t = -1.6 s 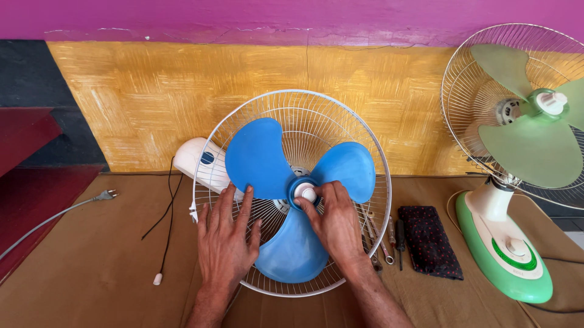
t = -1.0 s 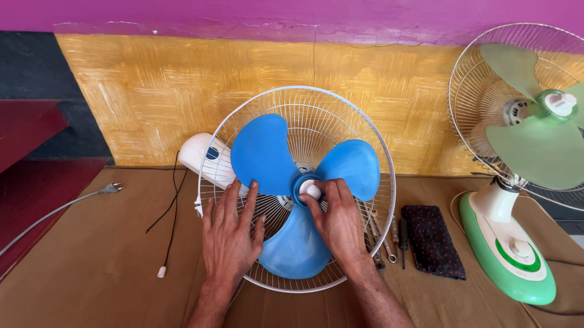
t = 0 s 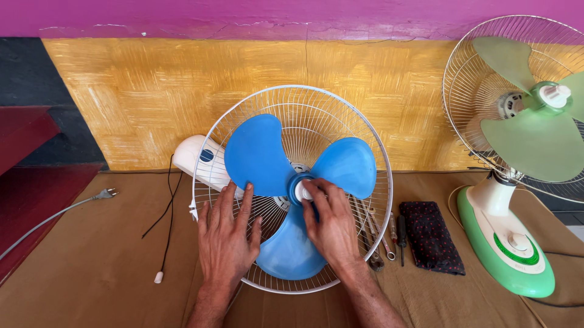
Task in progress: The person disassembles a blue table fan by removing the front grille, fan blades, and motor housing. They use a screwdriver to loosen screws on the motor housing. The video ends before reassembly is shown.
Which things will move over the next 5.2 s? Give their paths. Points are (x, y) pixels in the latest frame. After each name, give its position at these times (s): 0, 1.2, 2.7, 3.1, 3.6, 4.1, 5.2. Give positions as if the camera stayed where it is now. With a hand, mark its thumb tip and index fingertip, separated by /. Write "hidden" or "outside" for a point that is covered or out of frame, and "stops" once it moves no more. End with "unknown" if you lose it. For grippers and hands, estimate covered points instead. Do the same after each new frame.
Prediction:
right hand: (305, 202)/(307, 182) (300, 199)/(312, 182) (308, 205)/(302, 182) (307, 207)/(309, 181) (300, 199)/(320, 189) (298, 201)/(314, 189) (305, 210)/(303, 185)

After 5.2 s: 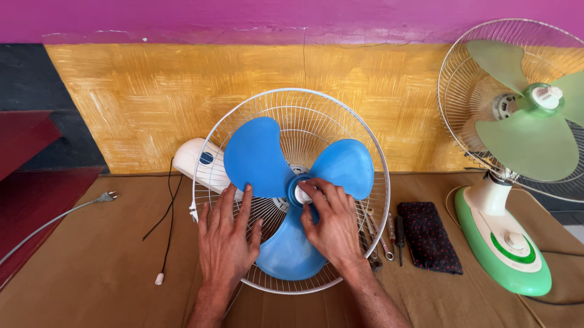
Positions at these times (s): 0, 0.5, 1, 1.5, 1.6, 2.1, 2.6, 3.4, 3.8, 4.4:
right hand: (305, 209)/(304, 185) (303, 209)/(307, 178) (306, 206)/(315, 179) (298, 202)/(319, 180) (304, 208)/(311, 182) (306, 208)/(306, 183) (300, 207)/(311, 181) (297, 206)/(314, 181) (301, 203)/(311, 184) (300, 206)/(316, 179)

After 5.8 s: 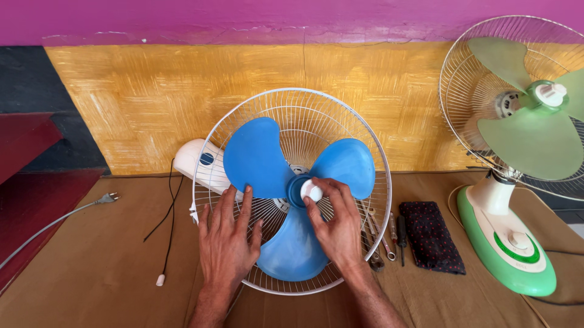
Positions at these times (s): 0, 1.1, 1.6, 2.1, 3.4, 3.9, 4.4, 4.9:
white blade cap: (311, 190) (330, 217) (397, 248) (407, 261) stops
left hand: (259, 222)/(247, 187) (325, 231)/(325, 219) (325, 249)/(322, 232) (337, 267)/(337, 251) (301, 229)/(282, 198) (296, 207)/(288, 194) (299, 197)/(290, 200) (299, 199)/(292, 199)
right hand: (307, 201)/(314, 181) (330, 232)/(331, 208) (397, 254)/(399, 237) (407, 265)/(405, 247) (302, 217)/(330, 171) (300, 202)/(326, 173) (314, 189)/(320, 180) (310, 190)/(321, 185)

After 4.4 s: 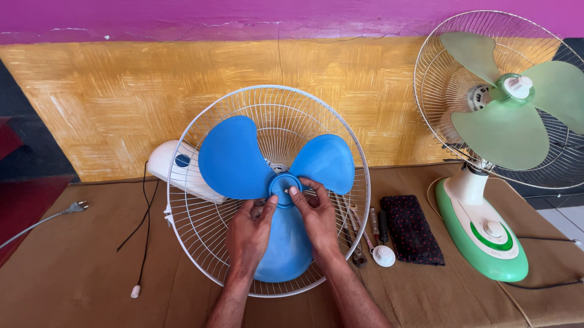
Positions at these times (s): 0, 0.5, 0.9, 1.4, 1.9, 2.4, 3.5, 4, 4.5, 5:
blue three-blade fan propeller: (286, 190) (285, 189) (286, 190) (286, 190) (288, 191) (291, 189) (325, 198) (370, 204) (394, 210) (401, 198)
left hand: (276, 198)/(268, 201) (277, 200)/(270, 201) (277, 200)/(269, 202) (283, 198)/(280, 193) (285, 196)/(282, 191) (287, 197)/(285, 190) (323, 213)/(321, 204) (334, 232)/(328, 207) (343, 222)/(349, 217) (379, 217)/(374, 199)
right hand: (291, 189)/(297, 180) (287, 190)/(299, 184) (288, 190)/(298, 181) (289, 192)/(297, 180) (289, 192)/(299, 180) (290, 190)/(300, 178) (319, 222)/(332, 183) (363, 228)/(377, 189) (395, 232)/(398, 196) (401, 235)/(401, 212)

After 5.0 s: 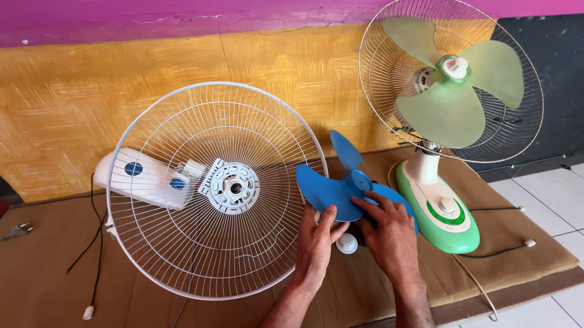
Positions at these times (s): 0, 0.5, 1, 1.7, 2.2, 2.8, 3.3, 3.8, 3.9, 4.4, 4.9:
blue three-blade fan propeller: (357, 185) (381, 191) (387, 198) stops
left hand: (332, 207)/(328, 190) (346, 214)/(352, 208) (336, 235)/(332, 222) (274, 241)/(277, 229) (216, 254)/(213, 234) (227, 242)/(211, 216) (231, 245)/(220, 220) (229, 252)/(214, 208) (232, 253)/(214, 208) (243, 258)/(219, 210) (243, 259)/(220, 211)
right hand: (357, 221)/(356, 199) (383, 219)/(377, 203) (397, 240)/(387, 208) (349, 231)/(347, 214) (264, 233)/(271, 216) (222, 210)/(244, 179) (226, 204)/(245, 177) (231, 203)/(233, 172) (220, 210)/(242, 172) (232, 205)/(230, 176) (237, 203)/(233, 172)

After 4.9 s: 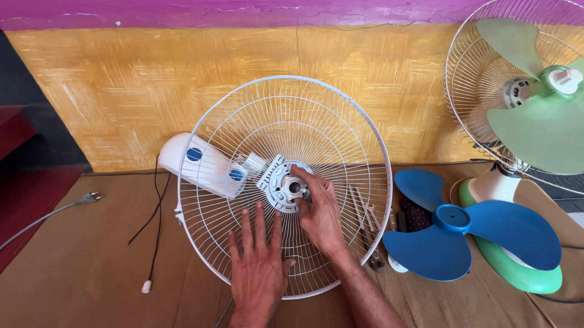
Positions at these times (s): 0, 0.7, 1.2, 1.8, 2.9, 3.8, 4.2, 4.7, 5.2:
left hand: (295, 262)/(277, 209) (294, 263)/(275, 210) (293, 262)/(274, 210) (292, 262)/(275, 210) (238, 245)/(213, 219) (209, 242)/(176, 217) (215, 240)/(179, 218) (237, 241)/(218, 210) (271, 236)/(263, 198)
right hand: (294, 202)/(294, 170) (281, 208)/(297, 173) (280, 209)/(292, 169) (280, 202)/(292, 173) (287, 202)/(293, 175) (286, 202)/(292, 177) (289, 202)/(294, 177) (280, 206)/(296, 176) (284, 206)/(297, 177)

